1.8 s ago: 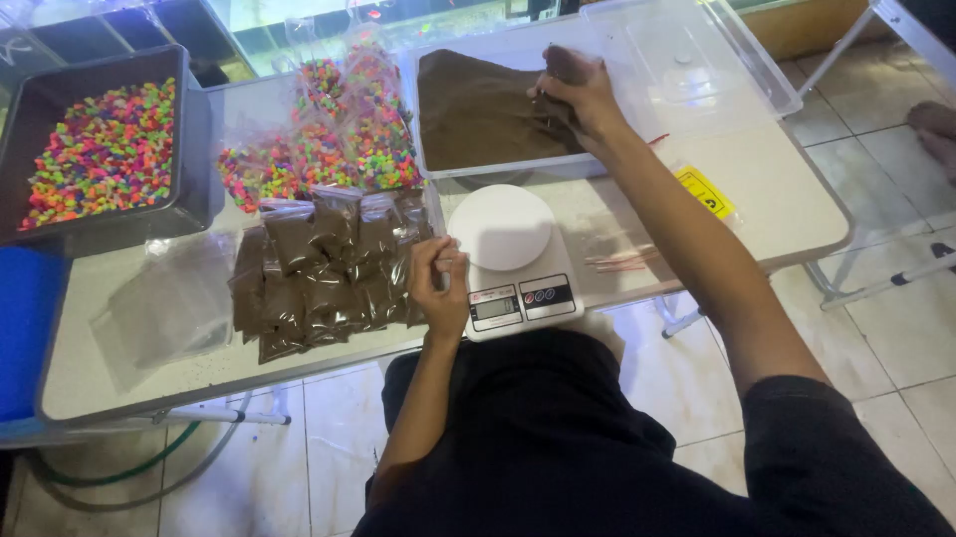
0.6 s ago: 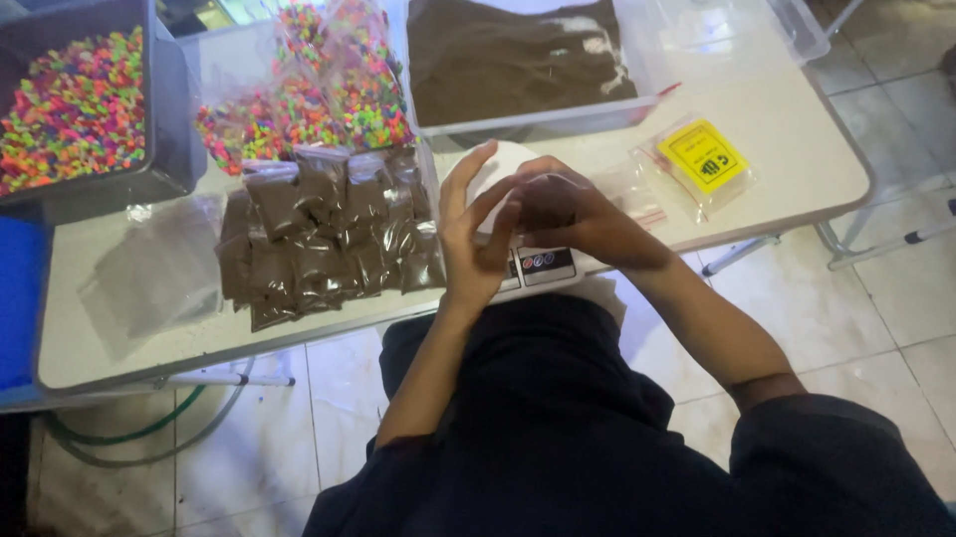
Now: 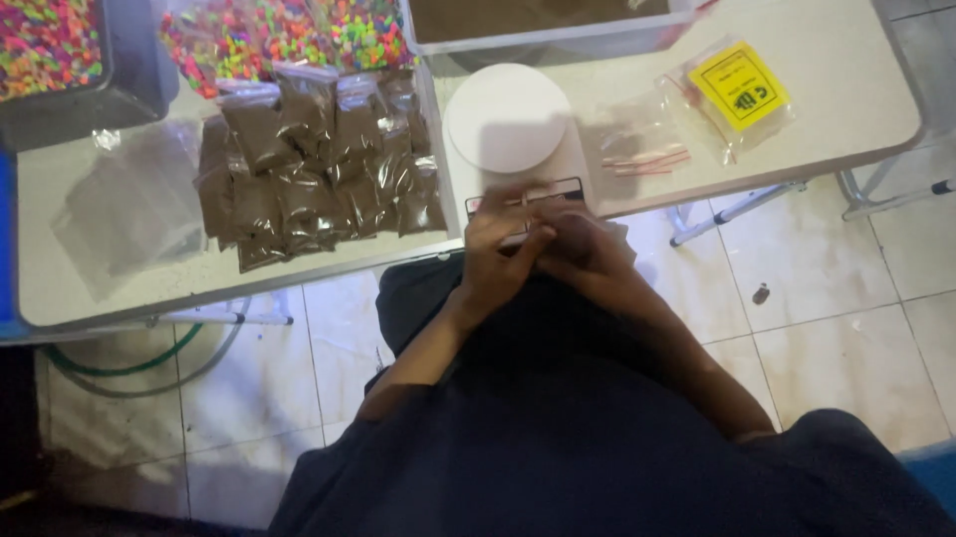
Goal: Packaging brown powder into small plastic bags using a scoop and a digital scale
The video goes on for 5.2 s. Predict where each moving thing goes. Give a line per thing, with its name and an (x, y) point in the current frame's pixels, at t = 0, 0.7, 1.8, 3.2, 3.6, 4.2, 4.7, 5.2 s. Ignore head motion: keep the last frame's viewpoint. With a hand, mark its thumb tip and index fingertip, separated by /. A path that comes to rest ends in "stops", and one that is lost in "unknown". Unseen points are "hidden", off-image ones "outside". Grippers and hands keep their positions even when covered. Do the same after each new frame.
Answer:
small zip bag of brown powder: (560, 234) (550, 234) (554, 203) (550, 234) (552, 233) (553, 229) (537, 210) (524, 86)
left hand: (557, 227)/(556, 212) (528, 209)/(520, 197) (557, 224)/(540, 211) (556, 225)/(552, 223) (558, 228)/(549, 224) (545, 221)/(537, 217) (519, 202)/(515, 208) (468, 188)/(454, 156)
right hand: (535, 265)/(534, 222) (522, 268)/(521, 221) (537, 239)/(559, 194) (554, 232)/(559, 223) (557, 230)/(562, 225) (565, 224)/(576, 215) (556, 190)/(569, 191) (539, 71)/(544, 82)

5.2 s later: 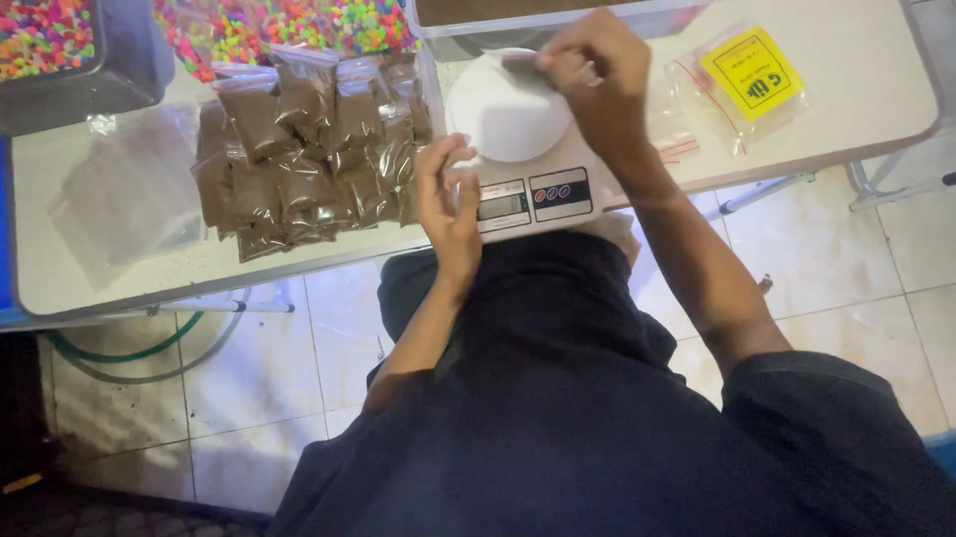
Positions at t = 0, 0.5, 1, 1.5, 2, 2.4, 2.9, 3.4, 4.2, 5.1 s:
small zip bag of brown powder: (529, 67) (529, 73) (529, 73) (529, 73) (527, 81) (514, 88) (514, 88) (514, 88) (608, 202) (628, 181)
left hand: (470, 174)/(456, 141) (422, 161)/(417, 141) (406, 161)/(408, 149) (486, 133)/(485, 109) (537, 111)/(534, 79) (451, 136)/(451, 112) (451, 129)/(460, 128) (459, 121)/(484, 109) (608, 174)/(604, 173) (636, 152)/(633, 149)
right hand: (545, 51)/(551, 63) (572, 204)/(575, 207) (622, 184)/(623, 180) (623, 186)/(626, 182) (632, 187)/(630, 193) (629, 185)/(630, 194) (618, 189)/(622, 188) (617, 195)/(623, 190) (640, 222)/(642, 166) (614, 203)/(631, 186)

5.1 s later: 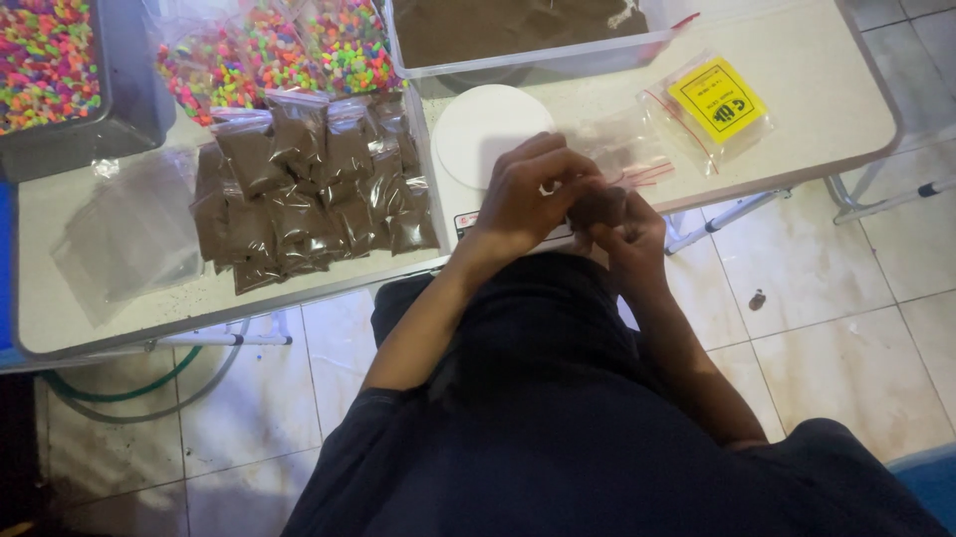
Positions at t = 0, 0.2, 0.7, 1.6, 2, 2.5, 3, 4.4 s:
small zip bag of brown powder: (596, 204) (596, 203) (590, 213) (592, 223) (593, 227) (604, 211) (588, 221) (581, 237)
left hand: (601, 178)/(597, 175) (607, 190)/(602, 167) (606, 190)/(590, 190) (593, 195)/(594, 159) (604, 199)/(615, 187) (601, 226)/(597, 222) (588, 226)/(551, 210) (570, 243)/(565, 248)
right hand: (590, 225)/(604, 208) (584, 222)/(599, 204) (579, 227)/(591, 212) (561, 241)/(584, 198) (562, 257)/(579, 197) (566, 228)/(581, 179) (547, 243)/(565, 190) (543, 258)/(559, 209)

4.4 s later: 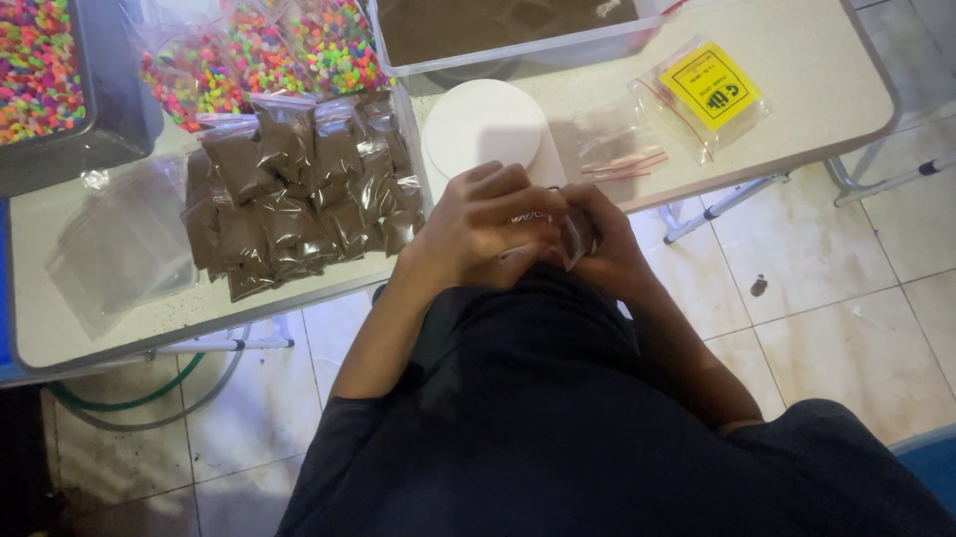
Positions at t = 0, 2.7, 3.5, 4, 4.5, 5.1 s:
small zip bag of brown powder: (572, 233) hidden hidden outside (538, 191) (548, 204)
left hand: (561, 239)/(557, 244) (421, 204)/(394, 176) (420, 206)/(396, 179) (443, 200)/(419, 172) (523, 169)/(523, 163) (555, 203)/(549, 181)
right hand: (537, 254)/(552, 203) outside unknown

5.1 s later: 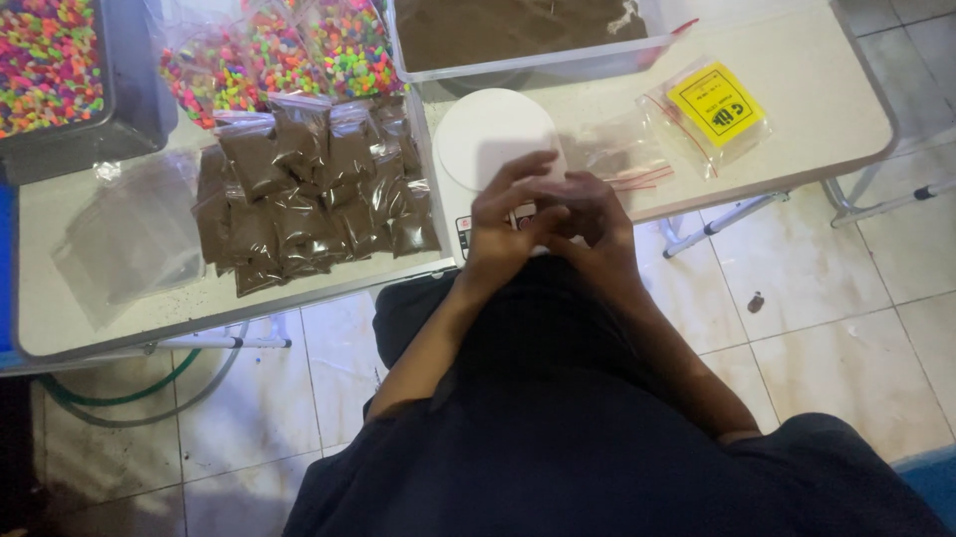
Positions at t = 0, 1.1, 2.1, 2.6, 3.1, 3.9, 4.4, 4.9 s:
small zip bag of brown powder: (562, 209) (559, 220) (559, 229) (562, 232) (558, 226) (500, 113) (492, 135) (492, 135)
left hand: (568, 208)/(564, 186) (568, 206)/(565, 200) (565, 219)/(556, 224) (564, 218)/(554, 221) (542, 209)/(535, 210) (476, 120)/(471, 114) (482, 169)/(472, 133) (448, 180)/(422, 134)
right hand: (540, 229)/(565, 175) (567, 212)/(577, 199) (564, 225)/(577, 222) (577, 224)/(589, 222) (581, 216)/(593, 215) (522, 127)/(529, 118) (646, 176)/(650, 176) (659, 199)/(656, 213)

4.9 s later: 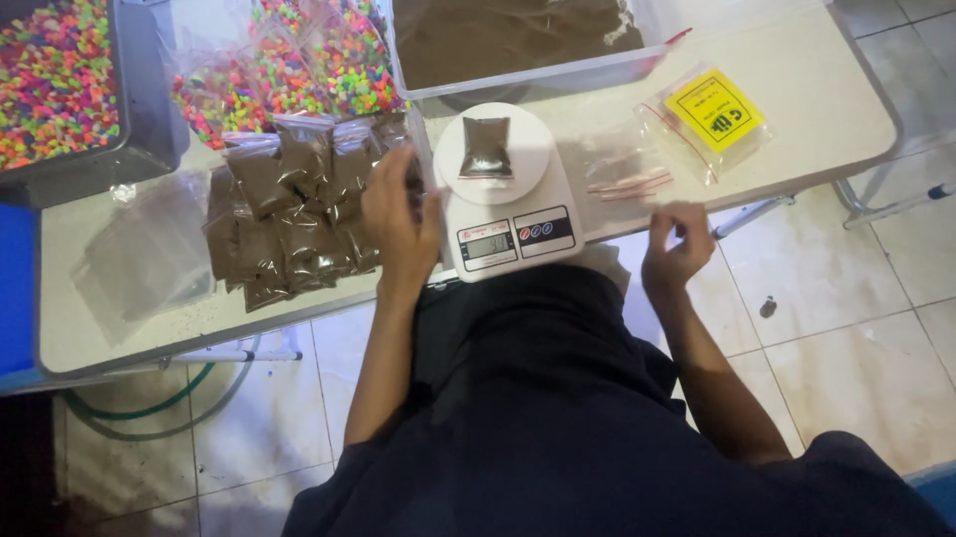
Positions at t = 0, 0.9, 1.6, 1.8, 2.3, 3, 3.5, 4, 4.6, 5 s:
small zip bag of brown powder: (485, 148) (485, 148) (488, 151) (479, 146) (387, 131) (411, 135) (412, 143) stops
empty clear zip bag with red strip: hidden hidden hidden hidden hidden hidden (622, 170) (585, 227) (562, 226) (547, 229)
left hand: (440, 194)/(414, 150) (409, 201)/(387, 184) (473, 153)/(502, 141) (470, 147)/(469, 124) (414, 124)/(371, 115) (438, 154)/(428, 135) (499, 207)/(499, 186) (595, 227)/(594, 200) (567, 217)/(564, 211) (553, 214)/(538, 214)
right hand: (654, 205)/(651, 219) (591, 250)/(591, 257) (597, 253)/(596, 261) (597, 253)/(595, 257) (597, 253)/(595, 259) (601, 262)/(606, 273) (634, 174)/(641, 177) (599, 213)/(593, 205) (568, 226)/(574, 208) (557, 235)/(563, 213)

